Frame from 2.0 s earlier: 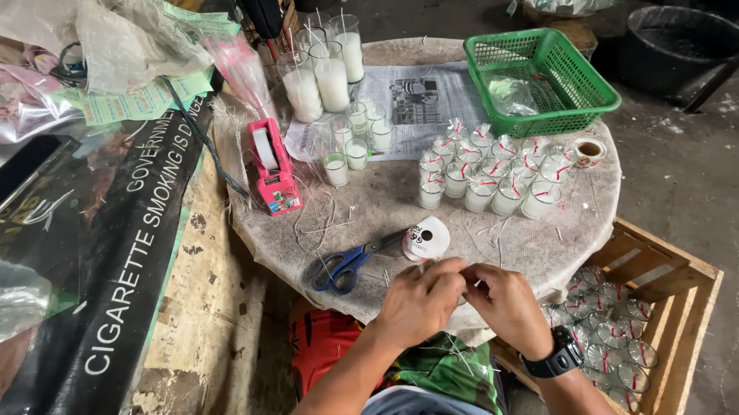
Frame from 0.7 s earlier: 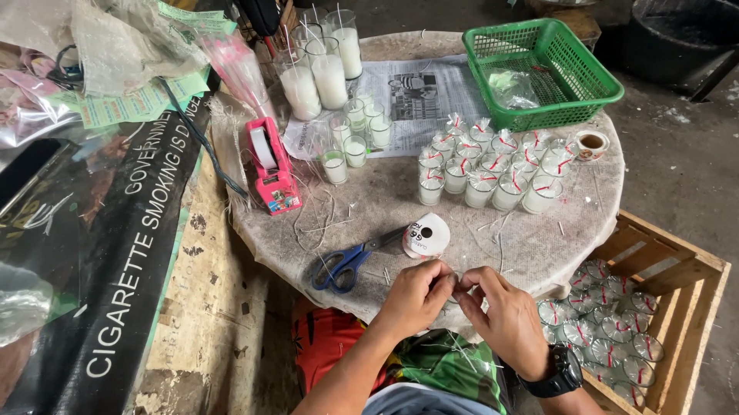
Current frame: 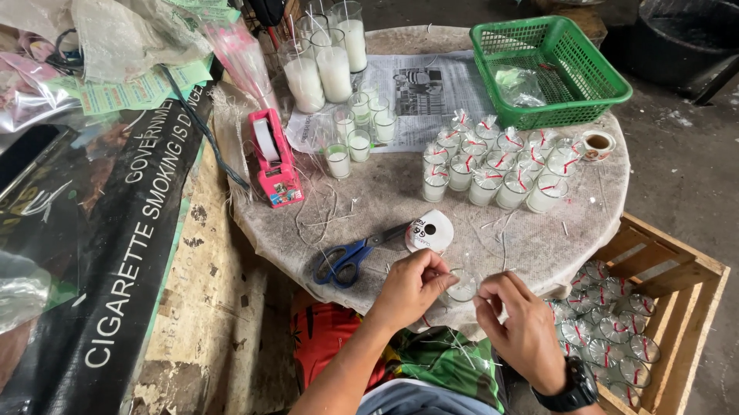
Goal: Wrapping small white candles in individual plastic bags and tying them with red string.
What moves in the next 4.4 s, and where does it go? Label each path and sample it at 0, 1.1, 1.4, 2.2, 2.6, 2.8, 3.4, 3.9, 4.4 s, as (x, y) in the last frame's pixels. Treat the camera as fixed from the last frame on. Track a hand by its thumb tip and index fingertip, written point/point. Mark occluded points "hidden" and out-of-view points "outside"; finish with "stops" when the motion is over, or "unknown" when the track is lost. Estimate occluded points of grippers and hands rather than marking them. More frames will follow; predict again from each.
blue-handled scissors: (358, 250) (359, 249) (356, 253) (336, 264) (365, 276) (367, 276) (406, 270) (343, 243) (338, 246)
small white candle in plastic bag: (461, 290) (453, 283) (453, 283) (453, 283) (450, 282) (456, 278) (460, 284) (459, 274) (459, 274)
left hand: (457, 279)/(445, 275) (349, 263)/(339, 249) (325, 269)/(331, 249) (357, 298)/(359, 265) (364, 308)/(351, 255) (350, 304)/(350, 251) (372, 280)/(395, 255) (319, 259)/(319, 243) (397, 288)/(397, 284)
right hand: (481, 301)/(483, 306) (471, 320)/(479, 299) (474, 299)/(469, 286) (466, 270)/(449, 253) (456, 271)/(458, 271) (474, 275)/(470, 273) (480, 278)/(479, 273) (472, 299)/(480, 251) (466, 288)/(485, 247)

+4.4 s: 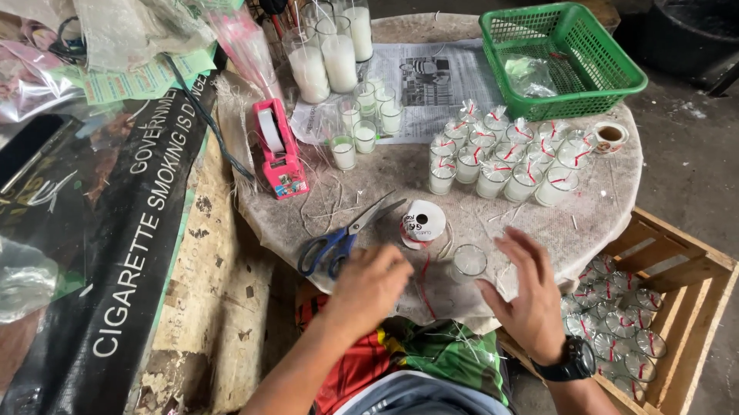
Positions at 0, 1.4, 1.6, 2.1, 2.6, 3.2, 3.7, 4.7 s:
small white candle in plastic bag: (469, 263) (469, 263) (469, 263) (469, 263) (470, 266) (457, 269) (461, 278) (460, 270)
length of red ribbon: (423, 284) (440, 287) (448, 245) (457, 235) (466, 246) (462, 252) (467, 275) (457, 262)
left hand: (406, 280)/(406, 276) (447, 263)/(444, 268) (445, 240)/(442, 243) (445, 237)/(441, 240) (454, 246)/(454, 250) (446, 252)/(446, 249) (454, 278)/(458, 270) (454, 270)/(453, 270)
right hand: (478, 281)/(498, 239) (489, 273)/(491, 266) (486, 281)/(499, 230) (520, 266)/(514, 256) (470, 284)/(478, 250) (479, 258)/(476, 255) (475, 280)/(475, 276) (470, 260)/(460, 259)

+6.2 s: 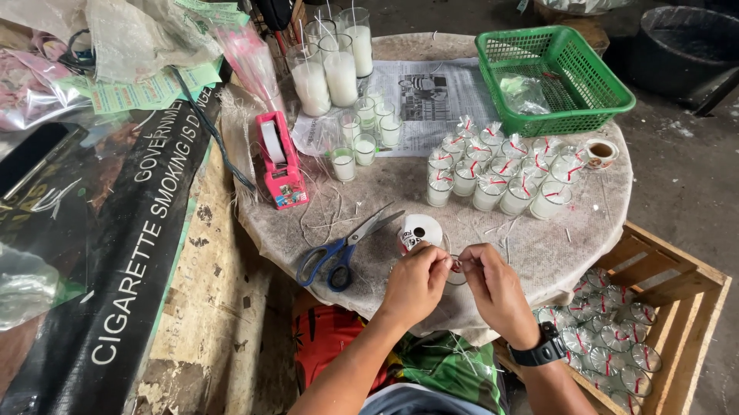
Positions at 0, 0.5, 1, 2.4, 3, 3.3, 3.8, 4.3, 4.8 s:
length of red ribbon: (456, 264) (461, 267) (452, 272) (451, 271) (446, 257) (439, 265) (428, 279) (417, 293) (417, 293)
left hand: (447, 261)/(444, 265) (452, 265)/(444, 266) (436, 282)/(434, 282) (448, 293)/(434, 306) (433, 259)/(435, 281) (460, 286)/(452, 293) (459, 277)/(449, 284) (338, 271)/(329, 252) (346, 276)/(347, 236)
right hand: (468, 267)/(464, 264) (466, 271)/(466, 271) (464, 266)/(461, 264) (452, 254)/(450, 258) (451, 252)/(450, 258) (450, 251)/(448, 259) (455, 250)/(453, 257) (433, 288)/(469, 234) (451, 285)/(469, 244)

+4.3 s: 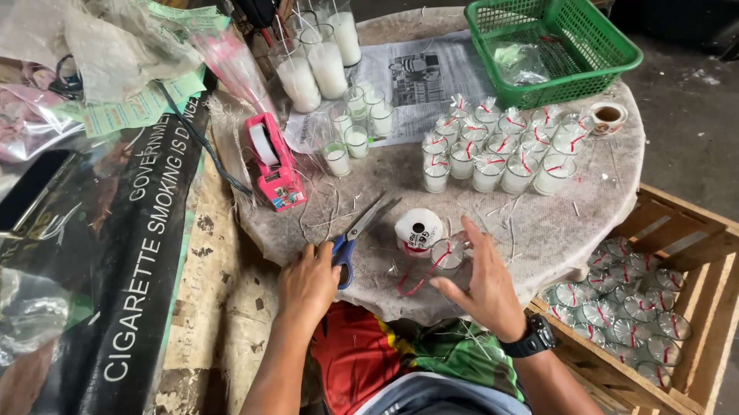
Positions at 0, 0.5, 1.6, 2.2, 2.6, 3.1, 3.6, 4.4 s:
blue-handled scissors: (349, 240) (345, 243) (423, 329) (426, 329) (437, 312) (417, 291) (376, 268) (400, 254)
length of red ribbon: (416, 285) (416, 285) (455, 268) (458, 256) (462, 260) (445, 293) stops
left hand: (338, 268)/(328, 250) (343, 273)/(341, 233) (419, 382)/(430, 341) (427, 370)/(427, 348) (442, 347)/(441, 326) (430, 334)/(423, 294) (352, 313)/(355, 255) (380, 292)/(384, 241)
right hand: (431, 278)/(464, 219) (452, 273)/(467, 229) (471, 261)/(465, 261) (475, 263)/(468, 259) (471, 266)/(469, 265) (494, 251)/(485, 232) (447, 250)/(441, 233) (449, 243)/(445, 238)

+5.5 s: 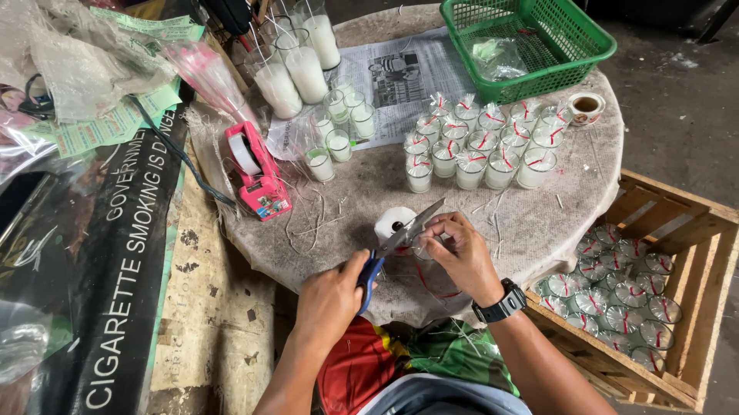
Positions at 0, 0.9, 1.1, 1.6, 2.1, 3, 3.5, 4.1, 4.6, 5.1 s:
blue-handled scissors: (381, 254) (347, 248) (343, 245) (339, 232) (366, 239) (366, 216) (371, 208) stops
small white candle in plastic bag: (427, 246) (447, 180) stops
small white candle in plastic bag: (320, 165) (320, 165) (320, 165) (320, 165) (320, 165) (375, 166) (457, 238) (450, 254) (455, 260) (450, 271)
piece of white string: hidden hidden hidden hidden hidden hidden (297, 233) (287, 218) (273, 228) (403, 254)
left hand: (370, 282)/(365, 254) (339, 278)/(325, 247) (336, 279)/(316, 246) (335, 257)/(329, 257) (371, 259)/(351, 236) (369, 234)/(353, 224) (276, 211)/(275, 220) (252, 204)/(247, 202) (308, 230)/(322, 236) (442, 279)/(422, 283)
right hand: (421, 240)/(423, 242) (444, 191)/(440, 169) (458, 216)/(465, 178) (461, 265)/(457, 250) (403, 219)/(399, 199) (374, 106)/(384, 119) (464, 207)/(474, 209) (461, 255)/(459, 239) (451, 280)/(465, 224) (447, 295)/(452, 240)

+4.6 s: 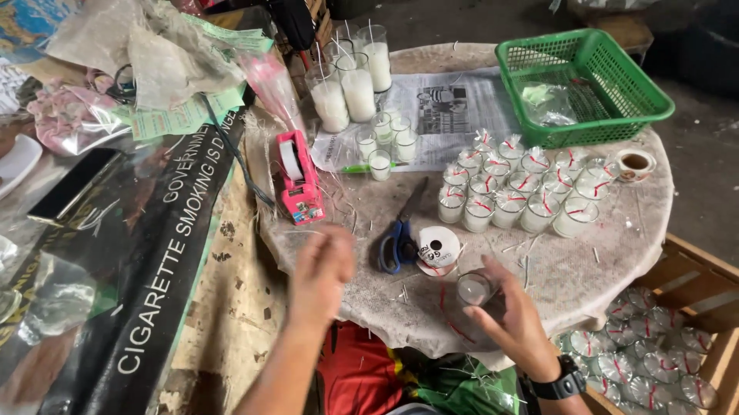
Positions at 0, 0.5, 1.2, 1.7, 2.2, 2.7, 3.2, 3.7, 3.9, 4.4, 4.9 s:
small white candle in plastic bag: (473, 292) (467, 301) (468, 301) (466, 305) (468, 310) (465, 312) (465, 311) (465, 305) (464, 304) (472, 317) (462, 327)
piece of white string: (309, 232) (424, 277) (460, 271) (436, 308) (447, 318) (438, 321) (452, 313) (451, 306) (453, 304) (416, 264) (446, 311)
left hand: (340, 238)/(352, 246) (459, 308)/(438, 308) (469, 307)/(463, 282) (465, 300)/(452, 301) (467, 302)/(457, 309) (455, 308)/(457, 302) (454, 306)/(457, 303) (446, 300)/(448, 295) (454, 297)/(454, 297) (416, 269)/(423, 287) (442, 322)/(430, 315)
right hand: (466, 310)/(489, 258) (462, 324)/(473, 272) (472, 291)/(463, 291) (480, 312)/(471, 282) (472, 314)/(466, 286) (467, 312)/(464, 299) (466, 312)/(465, 296) (466, 307)/(463, 288) (464, 307)/(461, 289) (485, 303)/(469, 301) (469, 322)/(467, 316)

